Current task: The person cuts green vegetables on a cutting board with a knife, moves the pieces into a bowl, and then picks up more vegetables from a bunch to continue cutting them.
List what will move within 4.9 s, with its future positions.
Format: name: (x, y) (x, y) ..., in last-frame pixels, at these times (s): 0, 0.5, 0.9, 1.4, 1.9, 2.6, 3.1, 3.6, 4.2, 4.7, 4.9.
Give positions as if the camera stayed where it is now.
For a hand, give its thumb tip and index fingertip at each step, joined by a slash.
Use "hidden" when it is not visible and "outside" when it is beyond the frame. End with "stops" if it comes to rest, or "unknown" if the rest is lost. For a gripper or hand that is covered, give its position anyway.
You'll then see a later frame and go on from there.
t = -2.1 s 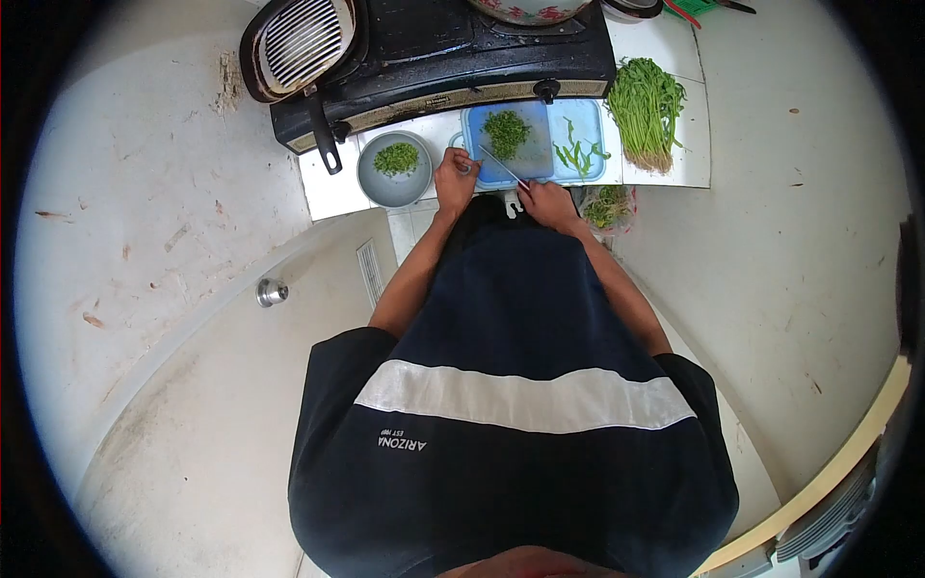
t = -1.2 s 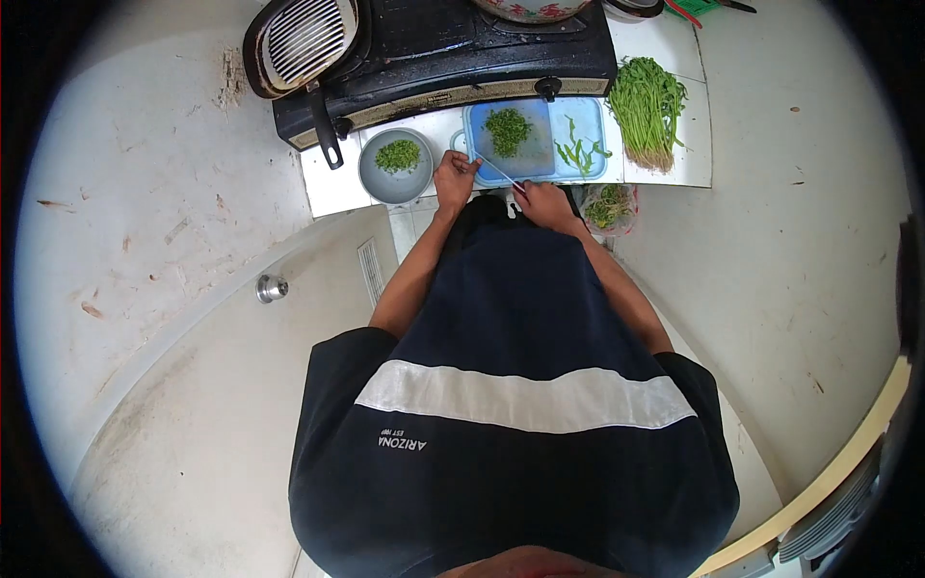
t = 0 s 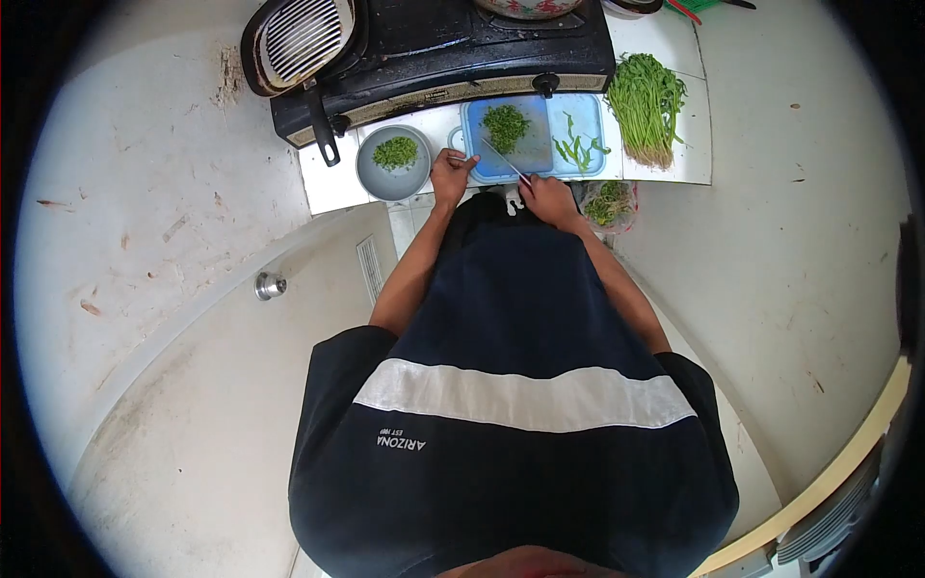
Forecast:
kitchen knife with red handle: (510, 165) (504, 171) (505, 168) (528, 158) (527, 162) (512, 154) (531, 144) (570, 174) (627, 192) stops
left hand: (479, 158)/(463, 159) (481, 161)/(461, 159) (478, 164)/(463, 159) (502, 168)/(505, 140) (511, 179)/(527, 151) (473, 163)/(468, 139) (508, 158)/(510, 130) (509, 155)/(509, 137) (569, 147)/(577, 147) stops
right hand: (520, 186)/(533, 187) (516, 192)/(527, 195) (516, 188)/(530, 191) (530, 175)/(547, 180) (537, 183)/(552, 183) (526, 175)/(537, 172) (540, 160)/(551, 156) (573, 193)/(583, 197) (628, 217)/(630, 225) stops

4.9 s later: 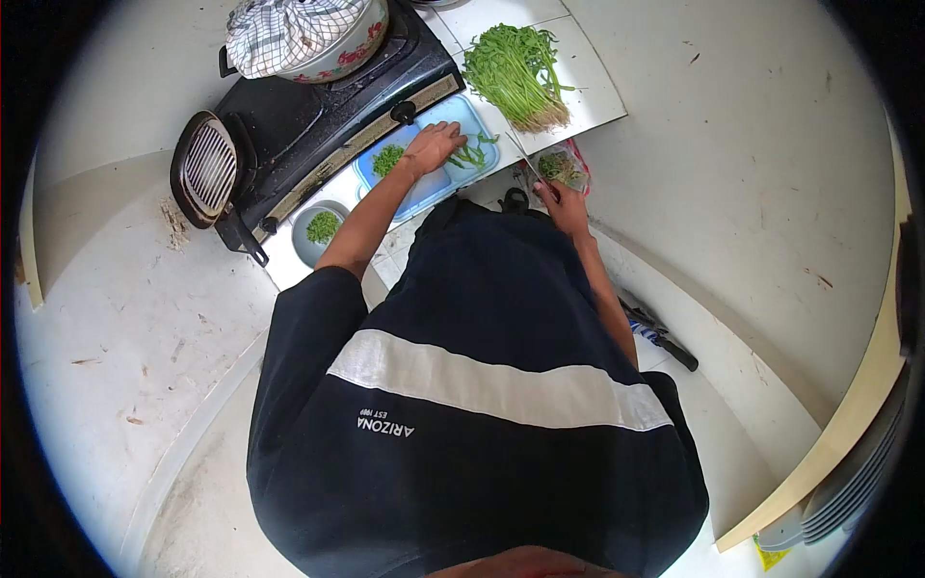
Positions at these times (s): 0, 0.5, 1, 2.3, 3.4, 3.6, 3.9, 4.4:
kitchen knife with red handle: (530, 166) (529, 163) (529, 161) (536, 150) (467, 124) (450, 135) (432, 130) (404, 131)
small bunch of green leaves: (464, 143) (463, 136) (470, 133) (465, 135) (460, 163) (449, 176) (425, 177) (398, 182)
left hand: (451, 150)/(463, 143) (457, 139)/(463, 129) (472, 137)/(471, 134) (454, 137)/(462, 126) (452, 172)/(446, 159) (443, 178)/(440, 169) (424, 177)/(426, 172) (392, 183)/(395, 180)
right hand: (537, 186)/(549, 192) (534, 181)/(544, 187) (536, 180)/(546, 189) (540, 165)/(546, 175) (466, 167)/(477, 163) (454, 178)/(465, 174) (430, 178)/(442, 170) (400, 178)/(411, 171)

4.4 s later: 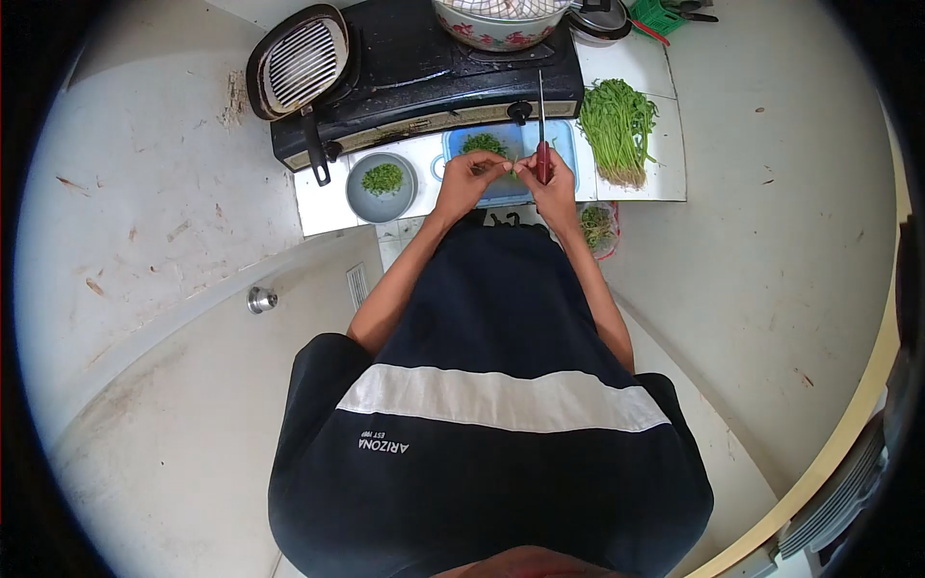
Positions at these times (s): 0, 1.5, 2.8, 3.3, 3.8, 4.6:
kitchen knife with red handle: (542, 129) (509, 110) (502, 188) (497, 193) stops
small bunch of green leaves: (513, 169) (487, 161) (469, 189) stops
left hand: (506, 167)/(507, 166) (489, 167)/(492, 163) (468, 196)/(471, 185) stops
right hand: (517, 166)/(529, 165) (491, 152)/(501, 148) (514, 201)/(525, 200) stops

